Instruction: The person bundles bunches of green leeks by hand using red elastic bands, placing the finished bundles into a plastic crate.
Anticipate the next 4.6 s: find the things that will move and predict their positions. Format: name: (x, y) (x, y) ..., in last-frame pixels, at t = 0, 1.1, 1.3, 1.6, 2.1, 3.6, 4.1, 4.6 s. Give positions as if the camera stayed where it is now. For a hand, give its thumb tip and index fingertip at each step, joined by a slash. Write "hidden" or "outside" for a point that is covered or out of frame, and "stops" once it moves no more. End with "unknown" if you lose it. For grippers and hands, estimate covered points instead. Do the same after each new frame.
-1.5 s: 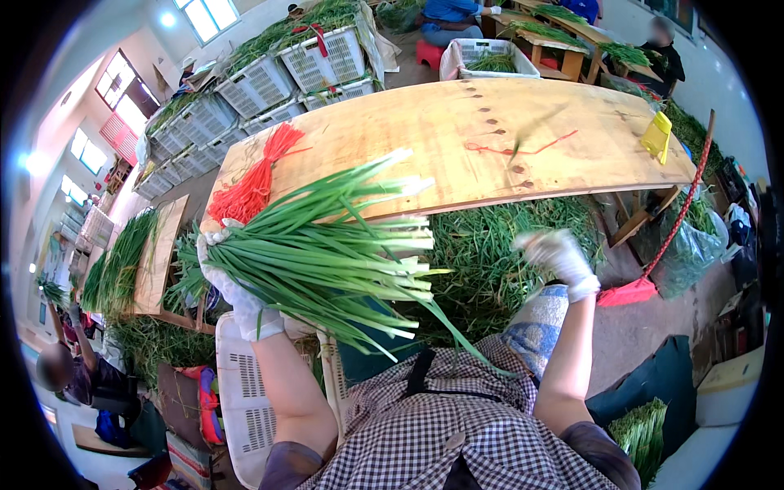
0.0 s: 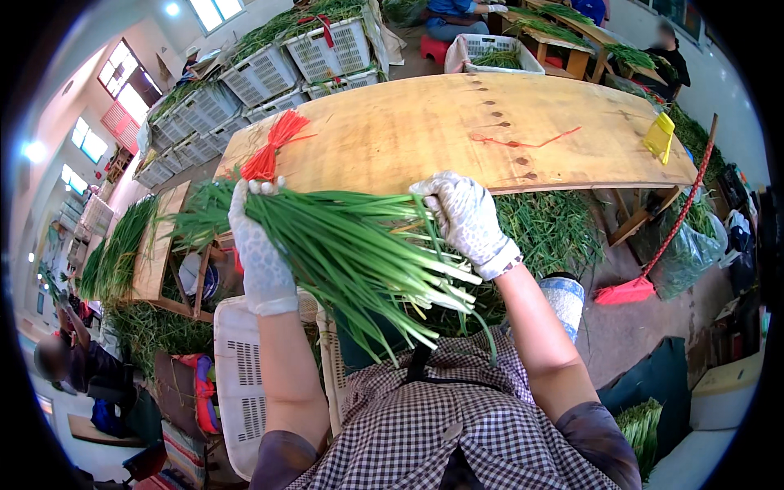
large bunch of green leeks: (331, 245) (331, 212) (315, 201) (324, 209) (332, 216) (328, 213) (326, 215) (331, 219)
left hand: (240, 180)/(250, 191) (235, 174)/(242, 172) (214, 182)/(221, 176) (225, 180)/(232, 172) (231, 176)/(240, 169) (224, 196)/(232, 191) (222, 195)/(232, 191) (232, 188)/(241, 190)
right hand: (427, 200)/(421, 191) (467, 240)/(458, 236) (512, 263)/(518, 262) (431, 231)/(436, 204) (456, 227)/(460, 202) (445, 239)/(435, 240) (426, 247)/(422, 224) (444, 230)/(434, 218)

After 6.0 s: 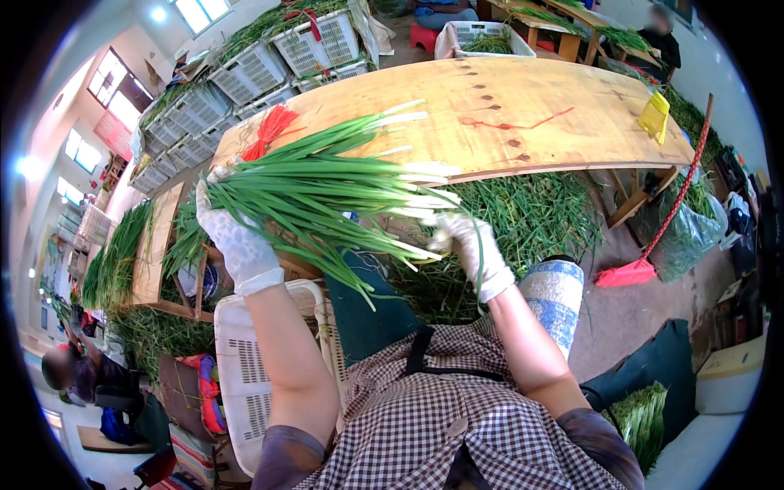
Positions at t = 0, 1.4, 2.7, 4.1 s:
large bunch of green leeks: (309, 196) (300, 173) (298, 157) (310, 210)
left hand: (202, 182)/(210, 176) (196, 167)/(204, 156) (177, 163)/(189, 142) (204, 208)/(212, 203)
right hand: (442, 220)/(435, 223) (464, 248)/(474, 222) (434, 270)/(428, 255) (395, 216)/(387, 216)

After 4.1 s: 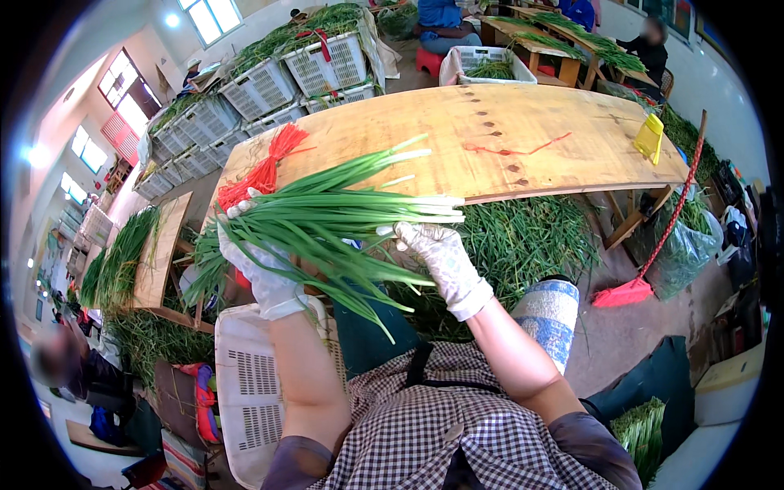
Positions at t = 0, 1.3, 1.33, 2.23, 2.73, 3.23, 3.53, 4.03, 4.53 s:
large bunch of green leeks: (321, 227) (304, 237) (301, 232) (325, 250) (335, 247) (328, 252) (341, 254) (348, 264) (347, 260)
left hand: (220, 218)/(228, 214) (201, 216)/(213, 215) (197, 219)/(208, 217) (231, 237)/(242, 239) (236, 238)/(246, 233) (228, 231)/(235, 231) (238, 227)/(249, 228) (248, 226)/(255, 229) (249, 226)/(262, 219)
right hand: (401, 235)/(394, 235) (480, 261)/(473, 260) (486, 262)/(481, 264) (443, 246)/(439, 214) (411, 265)/(411, 249) (476, 221)/(478, 207) (457, 207)/(458, 170) (457, 226)/(450, 219) (431, 239)/(421, 229)

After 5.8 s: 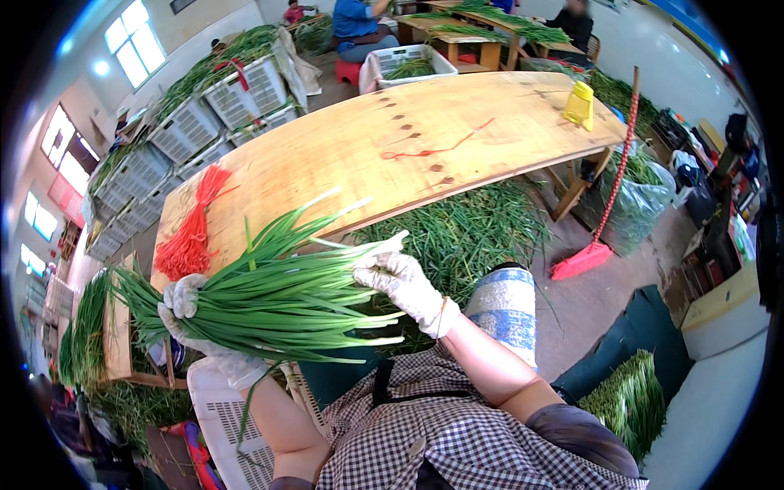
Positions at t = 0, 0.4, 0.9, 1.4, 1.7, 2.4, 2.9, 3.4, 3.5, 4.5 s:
large bunch of green leeks: (272, 296) (253, 293) (265, 298) (255, 291) (290, 202) (324, 156) (337, 159) stops
small bunch of green leeks: hidden hidden hidden hidden hidden (289, 219) (314, 238) (312, 238) (314, 237) (288, 226)
single red band: (440, 151) (440, 151) (440, 151) (440, 151) (469, 137) (462, 139) stops
left hand: (165, 303)/(175, 313) (148, 310)/(156, 309) (147, 315)/(160, 331) (166, 189)/(177, 190) (242, 99)/(252, 107) (290, 259)/(299, 259) (317, 281)/(324, 274) (313, 278)/(324, 273) (308, 271)/(325, 266) (318, 233)/(321, 237)
right hand: (360, 278)/(356, 271) (447, 251)/(448, 235) (390, 283)/(381, 272) (415, 163)/(408, 141) (481, 138)/(481, 127) (349, 210)/(338, 197) (346, 268)/(347, 272) (333, 283)/(336, 274) (336, 280)/(336, 272) (348, 249)/(356, 249)

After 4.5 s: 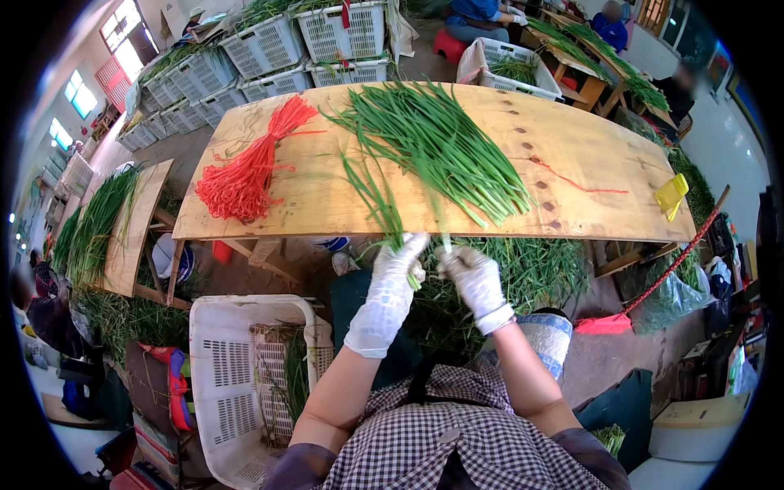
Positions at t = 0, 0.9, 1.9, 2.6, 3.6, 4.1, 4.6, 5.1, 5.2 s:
small bunch of green leeks: (383, 211) (379, 242) (384, 230) (384, 234) (383, 229) (380, 215) (370, 223) (387, 226) (367, 224)
left hand: (418, 233)/(416, 236) (421, 276)/(421, 262) (413, 262)/(415, 256) (416, 260)/(423, 257) (408, 248)/(419, 241) (416, 230)/(419, 236) (405, 252)/(415, 248) (419, 262)/(411, 259) (409, 252)/(402, 247)
right hand: (439, 258)/(441, 257) (436, 252)/(443, 244) (430, 271)/(425, 267) (445, 279)/(439, 277) (468, 311)/(468, 308) (500, 189)/(503, 197) (457, 287)/(438, 296) (433, 292)/(433, 295) (443, 315)/(446, 320)

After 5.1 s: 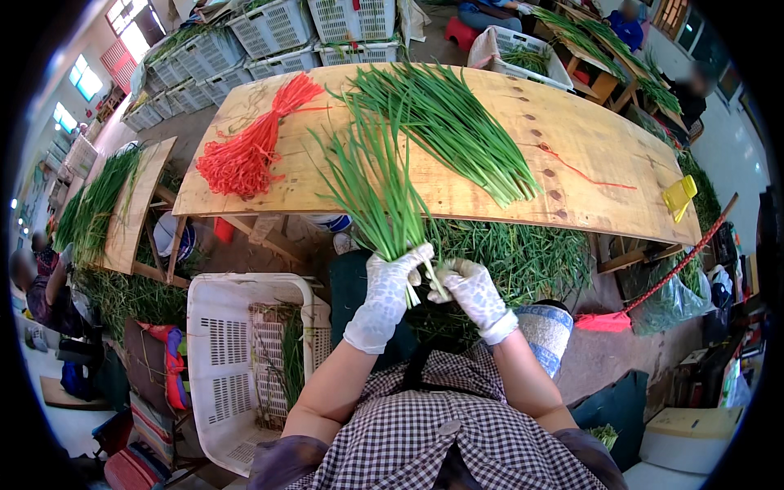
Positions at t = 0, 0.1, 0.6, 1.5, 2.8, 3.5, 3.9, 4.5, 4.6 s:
small bunch of green leeks: (390, 206) (370, 203) (395, 200) (352, 205) (371, 197) (378, 185) (375, 189) (361, 194) (360, 194)
left hand: (421, 244)/(413, 240) (411, 233)/(404, 228) (437, 243)/(438, 229) (402, 223)/(410, 223) (409, 239)/(410, 229) (416, 225)/(419, 206) (423, 231)/(419, 225) (414, 235)/(405, 231) (411, 235)/(402, 230)
right hand: (434, 275)/(433, 279) (443, 300)/(446, 305) (447, 266)/(442, 263) (482, 230)/(461, 233) (464, 216)/(484, 202) (476, 249)/(482, 241) (497, 201)/(500, 208) (468, 211)/(475, 212) (486, 209)/(488, 215)

